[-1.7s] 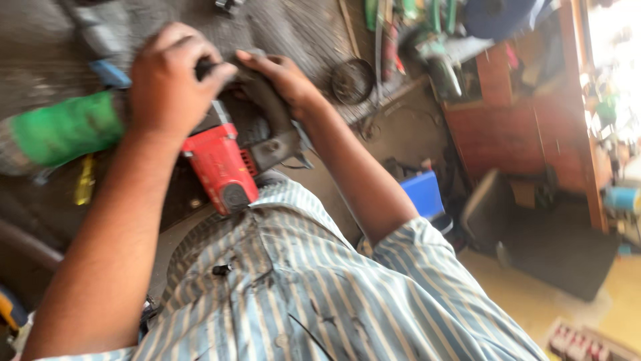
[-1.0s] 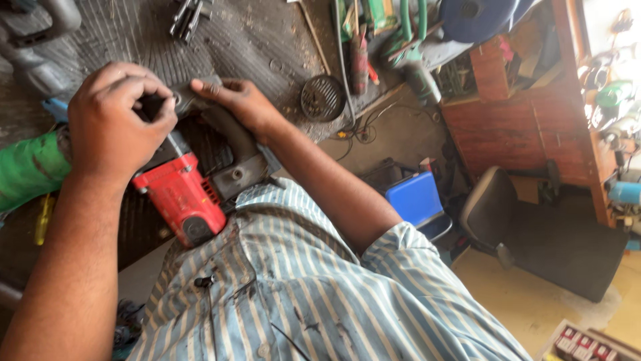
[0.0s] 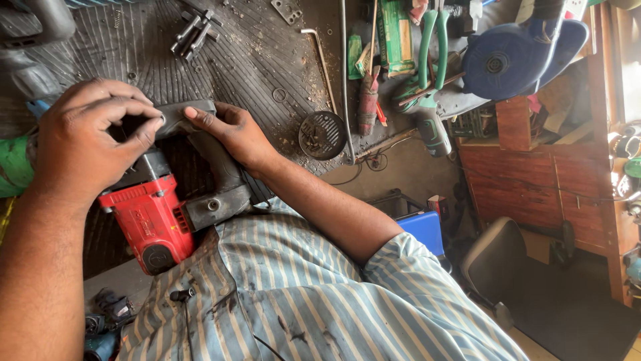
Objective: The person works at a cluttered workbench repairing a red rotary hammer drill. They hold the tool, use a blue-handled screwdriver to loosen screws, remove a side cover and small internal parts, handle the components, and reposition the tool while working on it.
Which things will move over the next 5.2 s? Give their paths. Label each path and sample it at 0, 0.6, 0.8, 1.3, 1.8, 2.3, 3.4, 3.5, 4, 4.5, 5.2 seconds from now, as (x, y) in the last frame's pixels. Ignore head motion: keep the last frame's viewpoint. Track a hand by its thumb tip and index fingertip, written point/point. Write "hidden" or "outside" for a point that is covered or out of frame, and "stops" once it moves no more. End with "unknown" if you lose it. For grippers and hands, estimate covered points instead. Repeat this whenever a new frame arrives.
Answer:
red rotary hammer drill: (142, 172) (143, 171) (145, 170) (146, 167) (143, 169) (122, 160) (140, 172) (139, 171) stops
small metal screw: hidden hidden hidden hidden hidden hidden (211, 214) (210, 212) (214, 202) stops
left hand: (158, 121)/(148, 111) (149, 124)/(148, 114) (136, 115)/(146, 111) (131, 120)/(145, 116) (130, 117)/(145, 115) (182, 183)/(182, 170) (208, 230)/(203, 219) (211, 226)/(203, 213) (212, 216)/(207, 204) (219, 215)/(211, 206) (222, 215)/(207, 197)
right hand: (193, 112)/(188, 116) (195, 116)/(190, 117) (223, 147)/(226, 129) (325, 144)/(315, 131) (302, 156)/(290, 143) (274, 177)/(266, 171) (233, 207)/(234, 190) (233, 206)/(233, 190) stops

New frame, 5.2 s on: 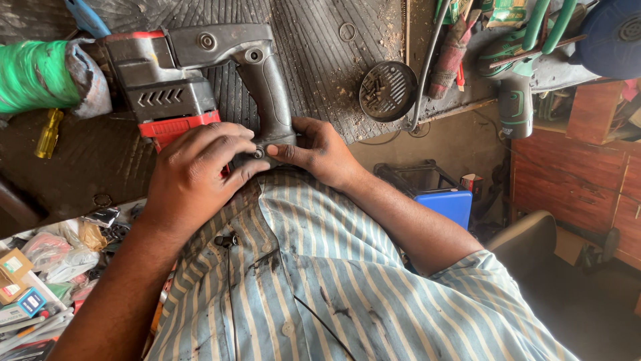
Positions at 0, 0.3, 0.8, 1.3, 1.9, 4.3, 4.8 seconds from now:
blue-handled screwdriver: (88, 18) (88, 18) (88, 18) (88, 18) (88, 18) hidden (157, 179)
left hand: (264, 165)/(252, 143) (259, 160)/(257, 150) (261, 160)/(253, 150) (261, 160)/(257, 150) (257, 167)/(264, 155) (89, 31)/outside (171, 182)/(151, 154)
right hand: (273, 151)/(273, 135) (273, 151)/(272, 134) (274, 152)/(273, 135) (277, 146)/(279, 132) (250, 76)/(243, 80) (270, 161)/(295, 115) (278, 174)/(269, 121)

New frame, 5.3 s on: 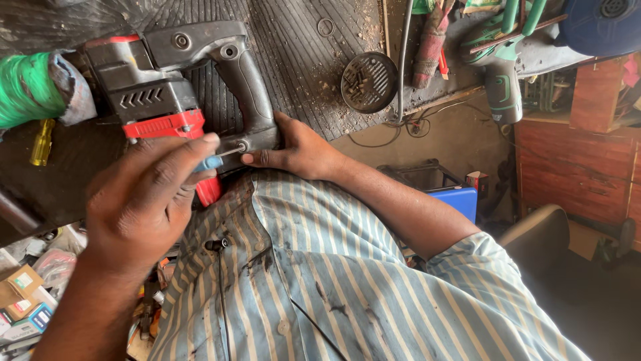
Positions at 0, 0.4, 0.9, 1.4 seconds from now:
red rotary hammer drill: (158, 100) (162, 100) (167, 98) (182, 101)
left hand: (200, 164)/(212, 141) (232, 181)/(244, 181) (223, 179)/(250, 139) (221, 159)/(242, 153)
right hand: (248, 162)/(252, 127) (265, 115)/(252, 128) (276, 143)/(270, 135) (345, 185)/(344, 173)

